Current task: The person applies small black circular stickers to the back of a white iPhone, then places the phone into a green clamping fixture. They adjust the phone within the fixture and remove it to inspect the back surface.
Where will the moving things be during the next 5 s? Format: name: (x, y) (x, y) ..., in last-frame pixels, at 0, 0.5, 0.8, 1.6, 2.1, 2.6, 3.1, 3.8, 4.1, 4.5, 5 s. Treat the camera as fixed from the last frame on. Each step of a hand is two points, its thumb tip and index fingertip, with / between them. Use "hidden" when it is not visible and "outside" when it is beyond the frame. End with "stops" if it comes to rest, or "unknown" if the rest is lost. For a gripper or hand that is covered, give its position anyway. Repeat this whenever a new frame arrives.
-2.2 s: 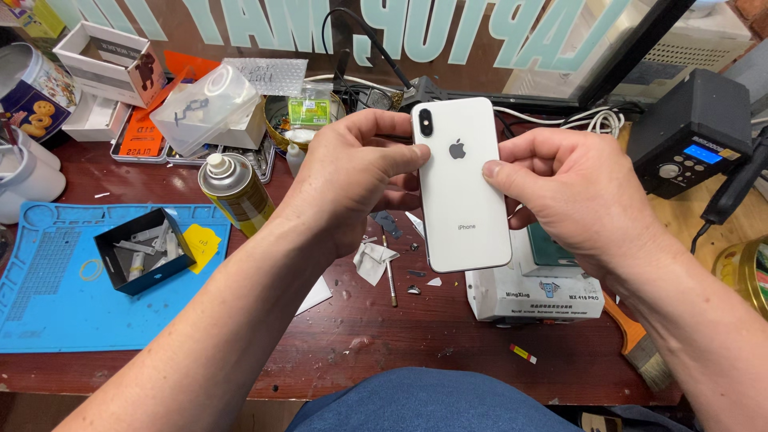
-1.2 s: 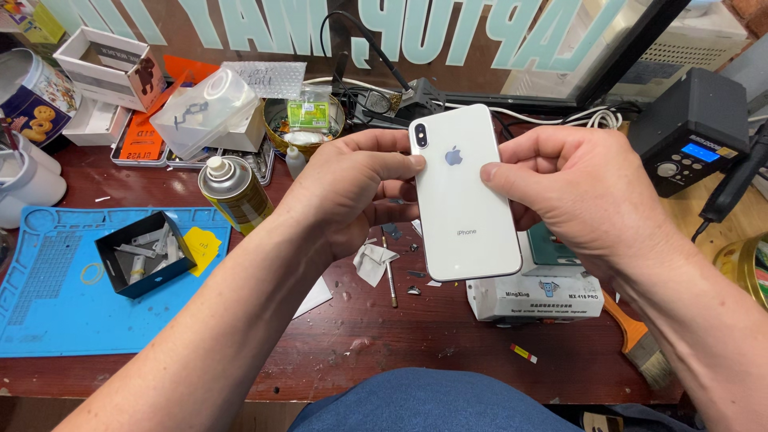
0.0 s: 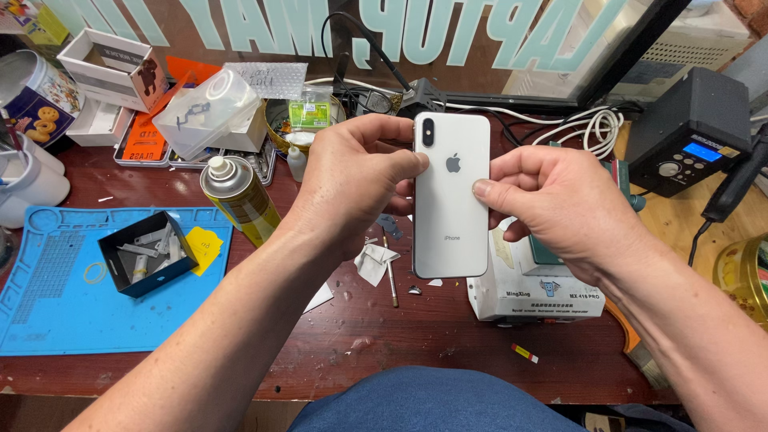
white iPhone: (451, 194) (454, 193) (457, 189) (462, 164) (464, 186) (465, 196) (461, 163) (450, 169) (446, 164) (420, 129) (404, 122)
left hand: (423, 159)/(426, 136) (422, 158)/(423, 135) (427, 158)/(426, 130) (428, 141)/(431, 114) (435, 159)/(438, 128) (439, 160)/(444, 135) (389, 108)/(477, 146) (413, 116)/(499, 150) (412, 116)/(500, 142) (356, 91)/(427, 92) (363, 94)/(426, 126)
right hand: (479, 190)/(478, 189) (481, 185)/(480, 184) (485, 182)/(479, 180) (495, 163)/(497, 156) (503, 133)/(503, 111) (511, 121)/(500, 126) (522, 87)/(507, 100) (507, 94)/(490, 96) (500, 82)/(486, 81) (442, 208)/(449, 151) (449, 196)/(443, 155)

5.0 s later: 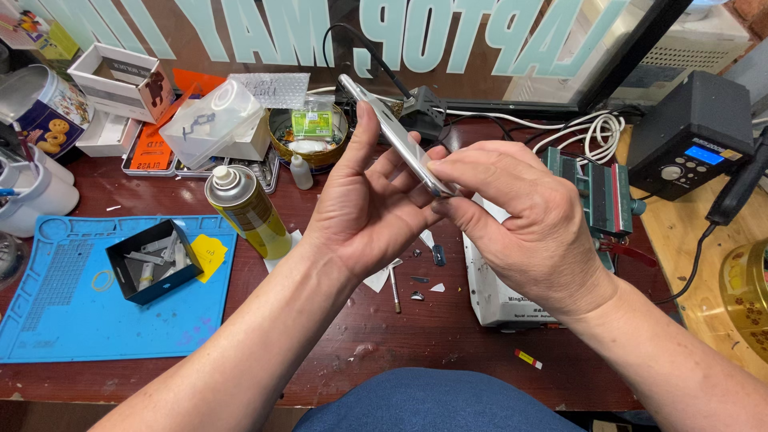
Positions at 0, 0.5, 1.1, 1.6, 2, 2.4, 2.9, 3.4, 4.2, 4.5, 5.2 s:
white iPhone: (396, 136) (406, 138) (401, 134) (395, 144) (422, 160) (417, 160) (419, 157) (412, 151) (429, 141) (433, 141) (435, 151)
left hand: (356, 110)/(419, 138) (357, 107)/(441, 109) (346, 98)/(443, 108) (348, 101)/(433, 114) (377, 105)/(469, 139) (377, 104)/(464, 135) (380, 103)/(465, 131) (375, 90)/(466, 124) (395, 85)/(465, 133) (400, 86)/(466, 142) (425, 97)/(464, 179)
right hand: (442, 208)/(434, 168) (430, 220)/(428, 186) (430, 228)/(423, 198) (419, 239)/(425, 175) (445, 113)/(466, 55) (420, 129)/(444, 75) (423, 129)/(442, 74) (425, 119)/(439, 57) (444, 108)/(451, 50) (448, 103)/(451, 52) (462, 88)/(458, 20)

